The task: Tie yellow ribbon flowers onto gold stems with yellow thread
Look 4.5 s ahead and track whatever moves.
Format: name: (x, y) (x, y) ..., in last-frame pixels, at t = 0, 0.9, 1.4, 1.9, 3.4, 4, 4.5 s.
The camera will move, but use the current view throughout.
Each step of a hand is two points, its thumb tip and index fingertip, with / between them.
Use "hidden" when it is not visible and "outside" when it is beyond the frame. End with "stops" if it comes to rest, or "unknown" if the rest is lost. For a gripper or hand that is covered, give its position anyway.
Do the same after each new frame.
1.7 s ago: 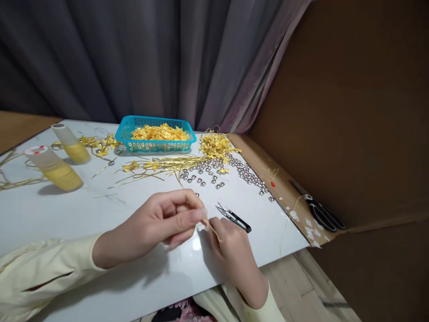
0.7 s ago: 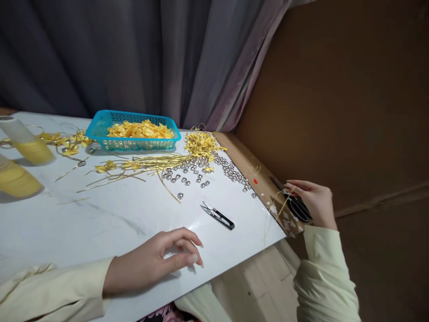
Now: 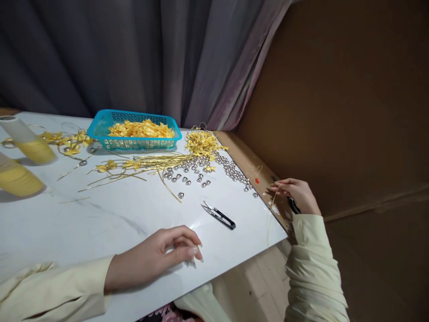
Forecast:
piece of yellow thread: (272, 207) (269, 217) (268, 223) (268, 223) (268, 223) (268, 223) hidden
left hand: (198, 250)/(198, 251) (198, 247)/(199, 249) (198, 247)/(198, 249) (198, 246)/(198, 249) (191, 215)/(199, 231) (195, 227)/(184, 250) (195, 225)/(182, 243)
right hand: (275, 184)/(278, 184) (274, 179)/(275, 182) (274, 187)/(274, 182) (277, 185)/(274, 181) (197, 222)/(195, 211) (192, 231)/(190, 215) (211, 215)/(207, 209)

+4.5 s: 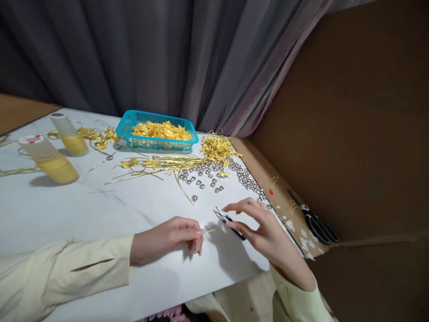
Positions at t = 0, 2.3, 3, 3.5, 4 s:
left hand: (211, 231)/(196, 248) (207, 229)/(194, 246) (191, 184)/(183, 181) unknown
right hand: (225, 223)/(222, 216) (279, 161)/(282, 159) unknown

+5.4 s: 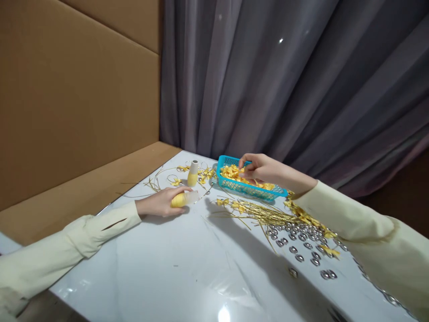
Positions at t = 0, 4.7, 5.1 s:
yellow thread cone with red-marked top: (183, 199) (115, 166) (132, 176)
left hand: (184, 210)/(193, 194) (122, 147)/(117, 145) (185, 143)/(187, 145)

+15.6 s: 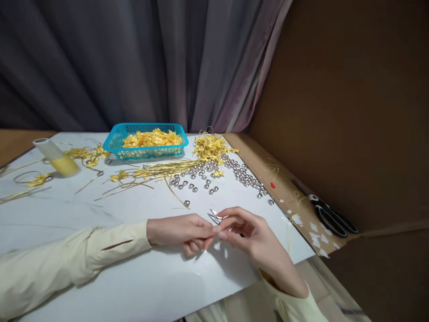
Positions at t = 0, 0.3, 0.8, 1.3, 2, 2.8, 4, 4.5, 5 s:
left hand: (224, 229)/(203, 246) (221, 230)/(200, 243) (220, 231)/(198, 241) (216, 238)/(207, 250) (220, 240)/(215, 255) (217, 266)/(207, 283) (216, 235)/(210, 244) (216, 237)/(209, 246) (215, 237)/(209, 248)
right hand: (216, 229)/(216, 219) (233, 229)/(229, 229) (215, 233)/(218, 253) (215, 238)/(216, 261) (236, 221)/(231, 234) (206, 244)/(191, 224) (246, 293)/(219, 271) (240, 299)/(224, 278) (235, 295)/(227, 290)

